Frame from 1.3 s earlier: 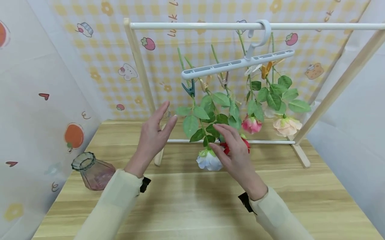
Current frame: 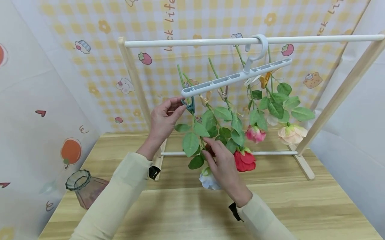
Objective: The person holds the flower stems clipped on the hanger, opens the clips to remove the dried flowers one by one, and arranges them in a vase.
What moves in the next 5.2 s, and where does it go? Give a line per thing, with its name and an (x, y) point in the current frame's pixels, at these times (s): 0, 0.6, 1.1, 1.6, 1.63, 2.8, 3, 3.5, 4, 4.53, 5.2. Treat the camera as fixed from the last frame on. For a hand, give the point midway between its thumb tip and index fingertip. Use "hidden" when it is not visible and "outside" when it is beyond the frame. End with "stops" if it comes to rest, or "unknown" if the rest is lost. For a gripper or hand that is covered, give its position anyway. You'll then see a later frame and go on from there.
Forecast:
pale blue rose: (200, 139) (205, 141) (207, 141) (209, 142) (209, 142) (218, 149) (218, 149) (211, 154) (190, 154) (151, 128) (117, 115)
dark blue rose: (215, 121) (215, 121) (215, 121) (215, 121) (215, 121) (215, 121) (215, 121) (215, 121) (215, 121) (215, 121) (195, 111)
white plastic clip hanger: (242, 76) (247, 76) (251, 76) (249, 73) (249, 74) (249, 74) (249, 75) (234, 78) stops
teal clothespin: (190, 105) (191, 109) (193, 111) (192, 113) (192, 113) (195, 115) (195, 110) (176, 92) stops
left hand: (182, 102) (187, 105) (190, 108) (192, 109) (192, 109) (191, 112) (188, 108) (177, 149) (145, 160) (113, 162) (98, 157)
right hand: (200, 147) (205, 148) (208, 149) (211, 150) (211, 150) (223, 154) (223, 155) (217, 158) (219, 112) (193, 101) (195, 104)

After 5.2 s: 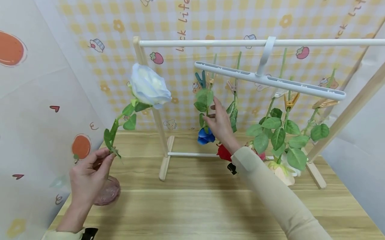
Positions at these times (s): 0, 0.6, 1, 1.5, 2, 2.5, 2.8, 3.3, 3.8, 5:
pale blue rose: (129, 113) (124, 113) (124, 111) (105, 108) (43, 87) (47, 102) (73, 116) (85, 125) (88, 130) (86, 129)
dark blue rose: (206, 112) (204, 117) (209, 121) (212, 127) (208, 132) (212, 134) (215, 134) (214, 134) (213, 133) (217, 133)
left hand: (108, 154) (104, 156) (107, 154) (98, 153) (62, 136) (59, 146) (68, 157) (71, 164) (73, 165) (142, 138)
right hand: (206, 106) (202, 113) (204, 120) (208, 130) (206, 132) (207, 133) stops

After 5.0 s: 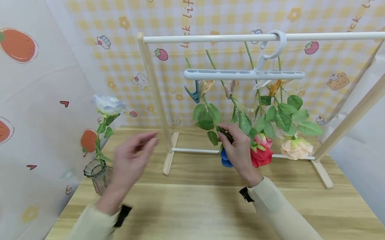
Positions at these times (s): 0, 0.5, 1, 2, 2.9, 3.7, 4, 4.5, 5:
dark blue rose: (214, 124) (219, 125) (220, 127) (228, 128) (227, 143) (212, 159) (203, 158) (188, 153) (155, 137)
red rose: (245, 122) (245, 122) (245, 122) (245, 122) (245, 122) (245, 122) (266, 126) (264, 126) (262, 126)
white plastic clip hanger: (250, 75) (250, 75) (270, 76) (278, 77) (264, 77) stops
cream clothespin: (205, 87) (209, 85) (216, 84) (228, 84) (239, 101) stops
left hand: (152, 136) (203, 86) (215, 83) (221, 84) (210, 126) (186, 156) (177, 160) (164, 160) (134, 152)
right hand: (215, 129) (217, 129) (217, 130) (224, 132) (225, 143) (258, 135) (269, 127) (263, 133) (262, 135)

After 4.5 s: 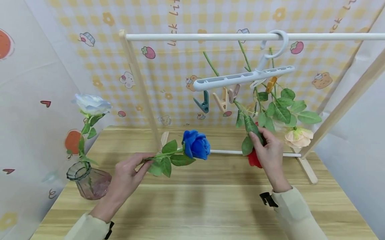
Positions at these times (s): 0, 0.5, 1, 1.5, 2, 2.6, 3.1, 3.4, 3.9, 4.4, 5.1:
dark blue rose: (174, 153) (140, 138) (66, 106) (60, 117) (66, 134) (72, 142) (73, 143) (75, 143) stops
red rose: (250, 125) (248, 124) (249, 124) (248, 124) (248, 124) (248, 125) (247, 124) (247, 124) (246, 123) (247, 124) (242, 123)
left hand: (150, 160) (119, 153) (67, 130) (56, 135) (66, 156) (71, 168) (70, 164) (64, 159) (89, 146) (152, 145) (203, 128)
right hand: (250, 132) (249, 133) (249, 133) (249, 133) (248, 133) (248, 133) (247, 133) (247, 133) (246, 133) (246, 133) (241, 132)

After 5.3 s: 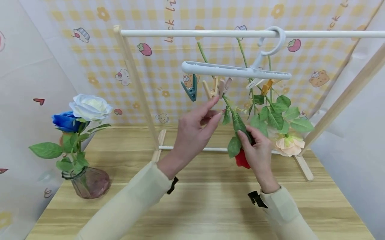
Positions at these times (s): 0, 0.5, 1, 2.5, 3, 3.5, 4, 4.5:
red rose: (238, 122) (237, 123) (232, 122) (231, 123) (230, 122) (228, 123) (234, 125) (234, 132)
white plastic clip hanger: (244, 72) (247, 72) (256, 73) (259, 75) (259, 77) (258, 77) (250, 72) (242, 76)
dusty pink clothespin: (224, 87) (223, 85) (224, 82) (228, 78) (229, 80) (228, 80) (220, 80) (229, 93)
left hand: (217, 106) (222, 85) (225, 79) (227, 76) (226, 80) (225, 83) (222, 82) (206, 121)
right hand: (237, 130) (235, 130) (229, 129) (227, 128) (226, 129) (227, 131) (235, 133) (244, 134)

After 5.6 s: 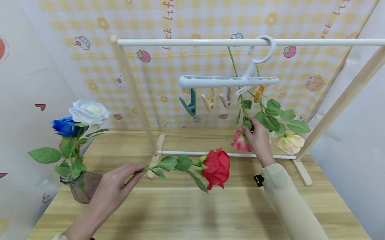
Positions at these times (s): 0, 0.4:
red rose: (186, 165) (155, 144)
pink rose: (244, 127) (241, 135)
left hand: (141, 173) (118, 166)
right hand: (244, 122) (244, 130)

